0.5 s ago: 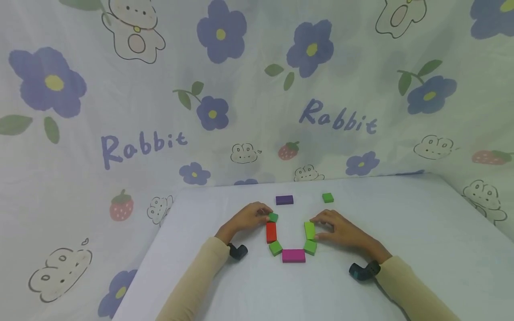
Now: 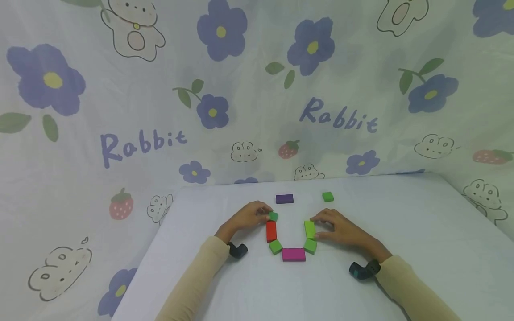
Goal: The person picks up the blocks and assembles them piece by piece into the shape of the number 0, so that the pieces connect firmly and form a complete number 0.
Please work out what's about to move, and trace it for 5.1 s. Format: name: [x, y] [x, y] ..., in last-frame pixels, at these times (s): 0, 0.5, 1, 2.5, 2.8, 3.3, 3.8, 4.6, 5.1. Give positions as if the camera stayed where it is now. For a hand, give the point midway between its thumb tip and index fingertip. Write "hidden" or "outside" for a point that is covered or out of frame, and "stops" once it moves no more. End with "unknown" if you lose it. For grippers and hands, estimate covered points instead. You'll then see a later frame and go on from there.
right hand: [305, 231] [305, 231] [304, 230] [306, 226] [306, 226] [306, 226] [306, 225] [321, 202] [327, 192]

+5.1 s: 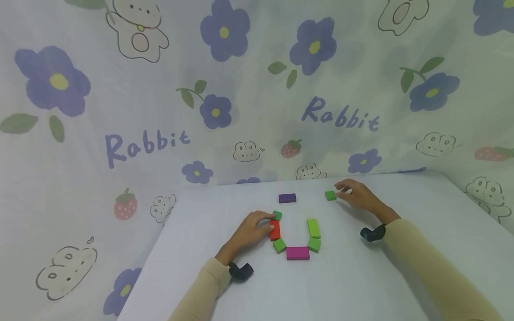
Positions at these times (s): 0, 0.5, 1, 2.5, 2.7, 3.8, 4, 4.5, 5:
small green square block: [331, 195] [331, 195] [330, 196] [318, 204] [314, 206] [308, 214] stops
right hand: [330, 191] [328, 194] [327, 196] [315, 205] [310, 207] [305, 215] stops

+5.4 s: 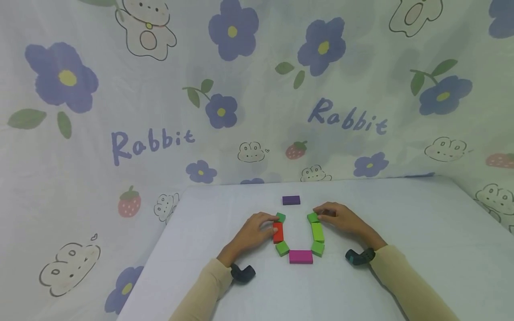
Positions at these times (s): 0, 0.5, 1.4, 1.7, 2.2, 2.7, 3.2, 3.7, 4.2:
purple rectangular block: [291, 200] [291, 200] [291, 200] [291, 200] [291, 200] [292, 200] [293, 201] [297, 207] [298, 212]
left hand: [270, 226] [269, 226] [265, 216] [269, 205] [278, 198] [284, 201] [284, 204] [288, 209] [289, 214]

